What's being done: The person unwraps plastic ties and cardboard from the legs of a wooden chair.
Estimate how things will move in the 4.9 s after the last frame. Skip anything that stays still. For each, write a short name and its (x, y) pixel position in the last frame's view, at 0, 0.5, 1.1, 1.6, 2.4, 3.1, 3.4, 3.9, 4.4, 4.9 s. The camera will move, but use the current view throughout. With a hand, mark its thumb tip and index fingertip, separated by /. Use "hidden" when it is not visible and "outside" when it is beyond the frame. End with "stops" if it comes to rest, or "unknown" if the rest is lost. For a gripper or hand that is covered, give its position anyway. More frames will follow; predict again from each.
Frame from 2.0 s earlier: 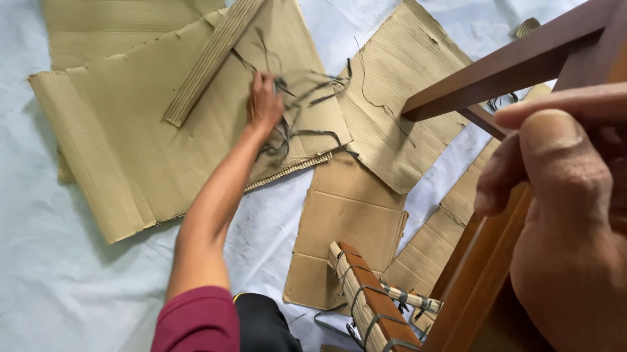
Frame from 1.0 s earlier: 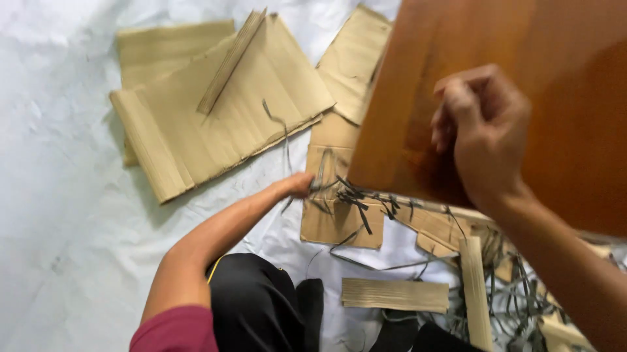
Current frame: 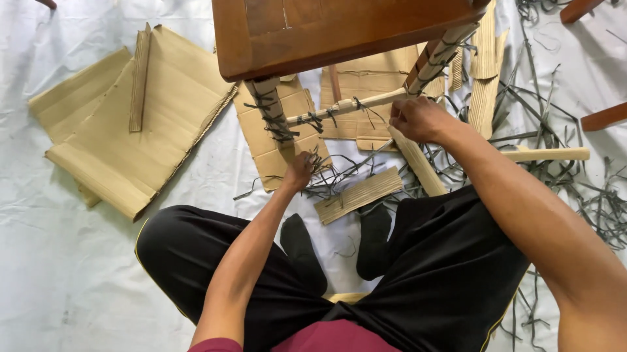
bunch of dark plastic ties: (318, 174) (339, 176) stops
dark plastic tie: hidden hidden (377, 129) (429, 128) (400, 121) (387, 118) (390, 126) (385, 126) (381, 127) (377, 127)
left hand: (314, 160)/(311, 155) (309, 137)/(311, 146) (380, 139)/(370, 136) (316, 176)/(302, 162) (286, 192)/(276, 193) (382, 101)/(377, 104) (381, 104)/(377, 104) (381, 104)/(377, 100) (379, 107)/(378, 104) (375, 116)/(371, 112)
right hand: (392, 121)/(398, 120) (394, 124)/(402, 123) (373, 137)/(376, 150) (428, 119)/(422, 117) (469, 164)/(465, 156) (390, 124)/(388, 123) (386, 122)/(386, 119) (402, 99)/(402, 101) (405, 84)/(404, 89) (378, 127)/(374, 126)

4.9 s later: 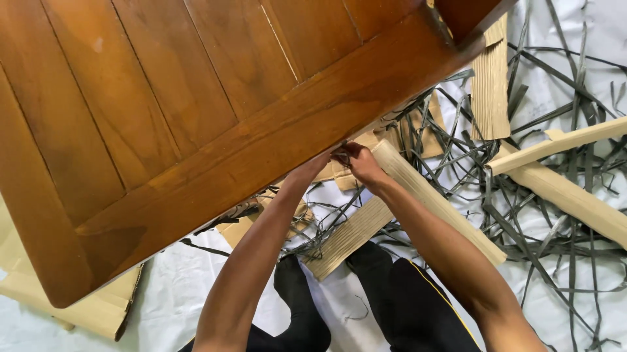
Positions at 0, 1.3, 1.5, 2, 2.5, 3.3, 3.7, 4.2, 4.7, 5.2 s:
left hand: (332, 140)/(328, 132) (330, 142)/(321, 132) (336, 139)/(327, 138) (334, 137)/(326, 136) (344, 138)/(339, 133) (291, 163)/(288, 156) (293, 168)/(288, 159) (296, 165)/(289, 156) (339, 133)/(326, 124) (335, 135)/(321, 127)
right hand: (341, 153)/(336, 152) (343, 134)/(342, 137) (342, 140)/(339, 142) (336, 147)/(333, 138) (340, 138)/(337, 145) (337, 138)/(339, 146) (339, 146)/(343, 145) (340, 144)/(335, 133) (343, 160)/(345, 158) (344, 152)/(346, 142)

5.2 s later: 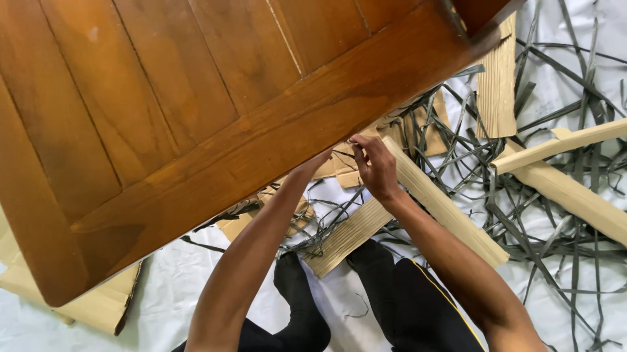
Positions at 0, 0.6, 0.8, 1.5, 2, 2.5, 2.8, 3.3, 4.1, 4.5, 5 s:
dark plastic tie: hidden hidden hidden hidden hidden hidden hidden hidden hidden (353, 193) (347, 210)
left hand: (342, 130)/(328, 120) (334, 135)/(332, 131) (339, 131)/(334, 124) (334, 132)/(328, 132) (340, 127)/(332, 130) (341, 131)/(333, 130) (340, 132)/(330, 134) (337, 138)/(333, 135) (321, 151)/(318, 144) (309, 218)/(304, 208) (343, 222)/(345, 214)
right hand: (352, 147)/(353, 137) (344, 149)/(343, 141) (345, 148)/(345, 140) (347, 136)/(350, 138) (350, 129)/(356, 133) (346, 136)/(346, 139) (346, 136)/(345, 141) (345, 136)/(344, 140) (372, 152)/(371, 148) (350, 199)/(348, 196) (350, 206)/(338, 207)

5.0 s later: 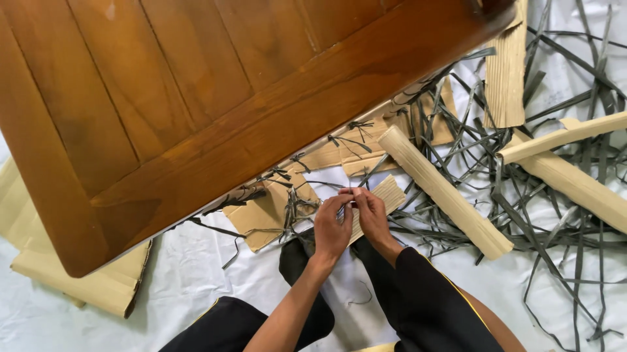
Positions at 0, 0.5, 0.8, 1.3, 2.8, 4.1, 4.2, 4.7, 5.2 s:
dark plastic tie: (353, 194) (377, 136) (370, 123) (381, 127) (370, 119) (384, 106) (386, 105) (376, 108) (374, 122)
left hand: (348, 205)/(351, 197) (347, 122)/(347, 120) (360, 100)/(352, 93) (361, 103)/(357, 95) (367, 109)/(369, 101) (387, 110)/(385, 104) (387, 105)/(384, 100) (374, 102)/(368, 102) (332, 100)/(338, 88)
right hand: (356, 191)/(343, 192) (384, 134)/(376, 135) (375, 117)/(370, 112) (391, 138)/(383, 144) (374, 127)/(369, 131) (376, 115)/(376, 112) (378, 113)/(376, 112) (377, 113)/(383, 110) (381, 126)/(383, 128)

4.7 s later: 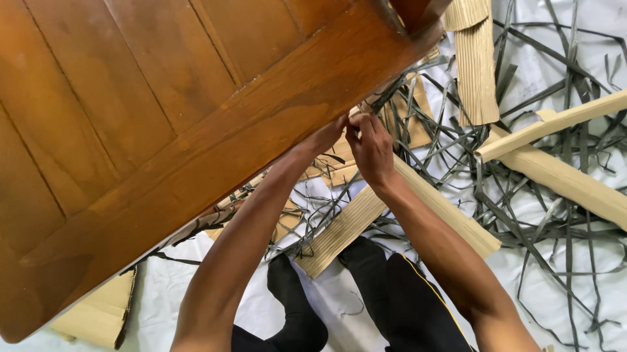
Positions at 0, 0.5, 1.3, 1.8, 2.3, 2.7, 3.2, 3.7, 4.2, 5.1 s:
left hand: (346, 112)/(342, 112) (308, 109)/(313, 97) (291, 115)/(298, 102) (330, 121)/(326, 114) (345, 111)/(341, 115) (333, 109)/(332, 111) (341, 117)/(338, 113) (341, 110)/(339, 118) (344, 121)/(337, 120) (323, 130)/(316, 120)
right hand: (348, 125)/(354, 123) (355, 137)/(358, 139) (346, 131)/(345, 123) (344, 115)/(346, 113) (349, 117)/(345, 117) (344, 112)/(343, 115) (350, 113)/(356, 112) (345, 122)/(345, 119) (351, 119)/(347, 121) (383, 140)/(382, 141)

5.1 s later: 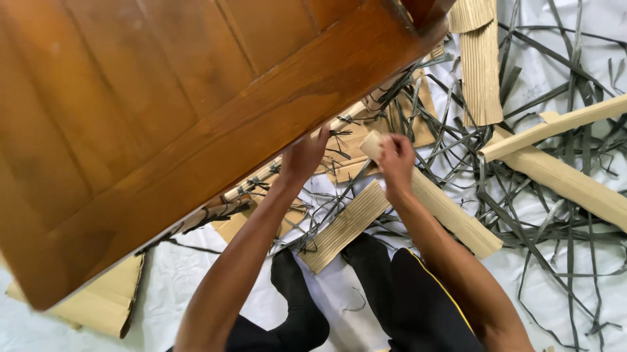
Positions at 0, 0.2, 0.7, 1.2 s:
left hand: (327, 130)/(320, 121) (309, 203)/(309, 190) outside outside
right hand: (385, 141)/(384, 143) (404, 187)/(403, 189) (512, 209)/(507, 209) outside

